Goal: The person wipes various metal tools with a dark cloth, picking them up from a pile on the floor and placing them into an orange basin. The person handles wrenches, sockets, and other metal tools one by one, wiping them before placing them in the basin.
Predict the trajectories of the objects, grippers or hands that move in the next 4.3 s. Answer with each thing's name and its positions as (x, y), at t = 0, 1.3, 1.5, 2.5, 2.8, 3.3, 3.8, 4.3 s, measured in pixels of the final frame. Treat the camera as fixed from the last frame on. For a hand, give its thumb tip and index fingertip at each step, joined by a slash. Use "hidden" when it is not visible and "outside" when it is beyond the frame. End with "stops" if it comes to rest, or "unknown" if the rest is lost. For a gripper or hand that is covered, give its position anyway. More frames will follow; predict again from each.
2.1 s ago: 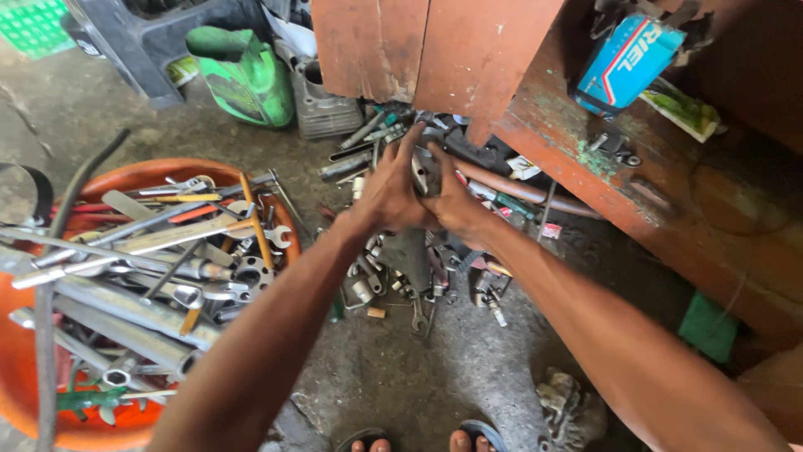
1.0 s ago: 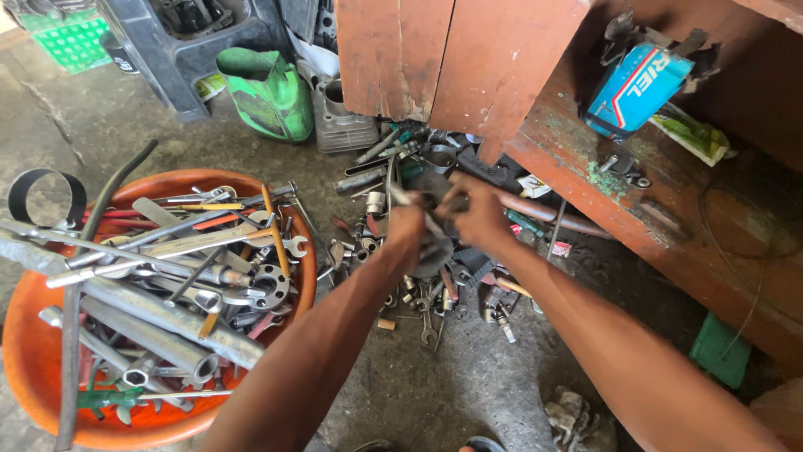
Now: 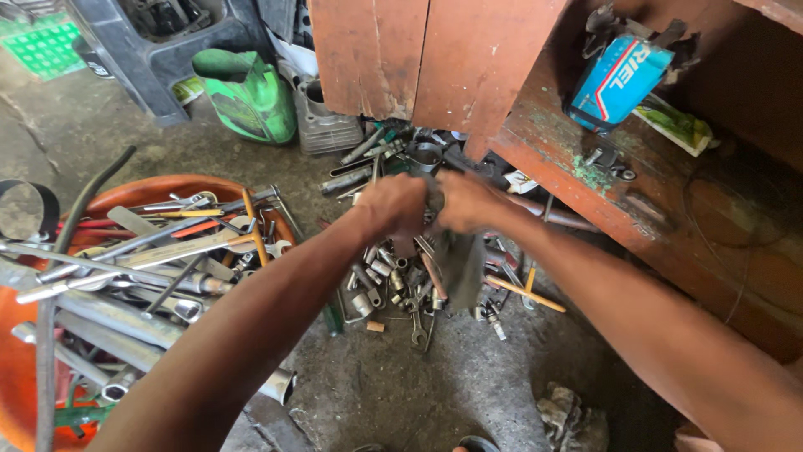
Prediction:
dark grey cloth: (459, 257) (438, 238) (439, 243) (421, 227) (433, 224) (436, 228) stops
L-shaped silver socket wrench: hidden (379, 210) (378, 207) (402, 161) (379, 181) (409, 209) (415, 223) (401, 234)
left hand: (405, 247)/(408, 226) (393, 219)/(390, 220) (398, 219)/(393, 223) (416, 198)/(400, 191) (368, 201)/(365, 195) (391, 224)/(385, 216) (402, 238)/(393, 232) (437, 235)/(419, 236)
right hand: (432, 233)/(442, 201) (460, 206)/(457, 194) (468, 228)/(453, 193) (430, 226)/(421, 198) (449, 177)/(443, 188) (449, 165)/(477, 124) (425, 191)/(443, 114) (444, 187)/(435, 126)

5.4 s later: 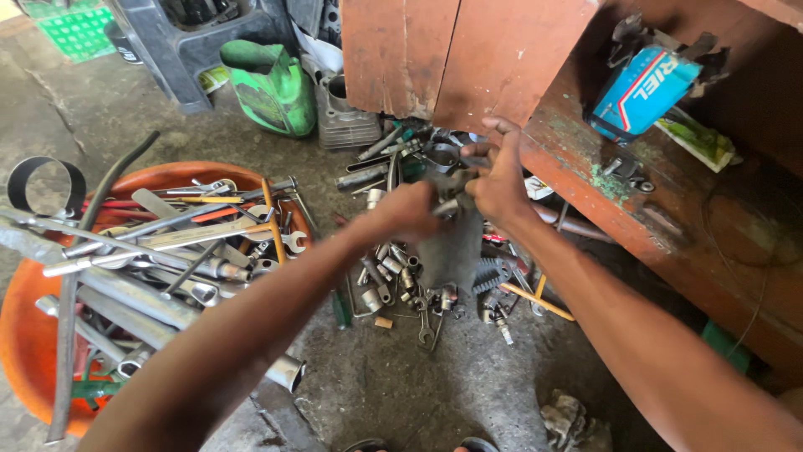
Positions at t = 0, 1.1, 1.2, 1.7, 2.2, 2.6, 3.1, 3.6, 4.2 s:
dark grey cloth: (452, 241) (465, 237) (467, 227) (423, 241) (422, 233) (433, 241) (464, 235) (477, 253) (470, 251)
L-shaped silver socket wrench: (444, 207) (434, 216) (410, 230) (395, 198) (394, 161) (405, 180) (350, 174) (238, 239) (74, 334)
left hand: (445, 240)/(437, 233) (445, 172)/(439, 217) (424, 156)/(415, 195) (353, 150)/(357, 180) (404, 163)/(403, 152) (427, 166)/(427, 177) (380, 172)/(376, 182) (186, 240)/(182, 236) (195, 238)/(212, 231)
right hand: (468, 193)/(486, 122) (472, 174)/(494, 115) (490, 166)/(518, 110) (447, 195)/(464, 149) (447, 191)/(450, 138) (469, 183)/(461, 141) (483, 179)/(477, 166) (466, 209)/(458, 203) (439, 212)/(426, 205)

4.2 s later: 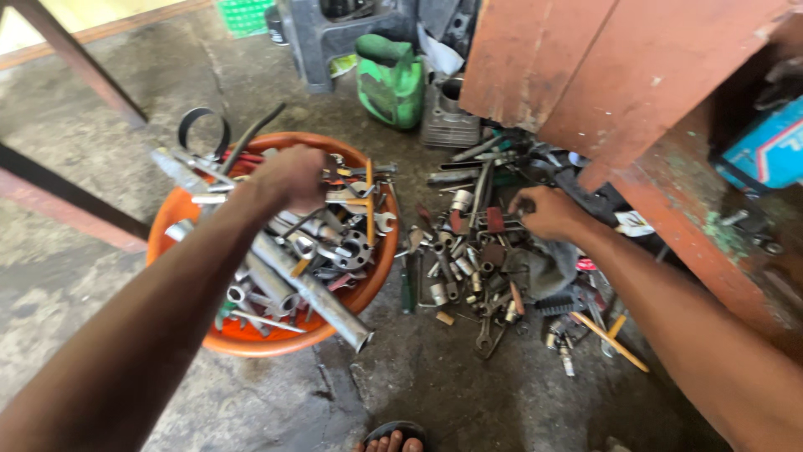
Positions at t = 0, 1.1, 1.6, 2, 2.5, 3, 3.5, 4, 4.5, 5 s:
dark grey cloth: (550, 264) (499, 178) (457, 209) (452, 223) (463, 217) (468, 185) (458, 176) (431, 183) (460, 188) (458, 184)
large double open-end wrench: hidden hidden hidden (516, 253) (590, 232) (487, 206) (479, 216) (494, 210) (514, 194) (495, 210)
left hand: (311, 190)/(324, 188) (530, 192)/(536, 188) (483, 203)/(477, 199) (498, 237)/(485, 227) (512, 247)/(484, 227) (467, 141)/(482, 153) (477, 151)/(464, 148) (445, 141)/(452, 141) (501, 163)/(500, 169) (460, 138)/(481, 153)
right hand: (527, 218)/(515, 209) (549, 159)/(539, 165) (527, 288)/(526, 273) (519, 286)/(528, 275) (628, 259)/(620, 262) (492, 257)/(491, 251) (492, 259)/(499, 242) (529, 244)/(525, 234) (536, 237)/(533, 240) (509, 220)/(504, 229)

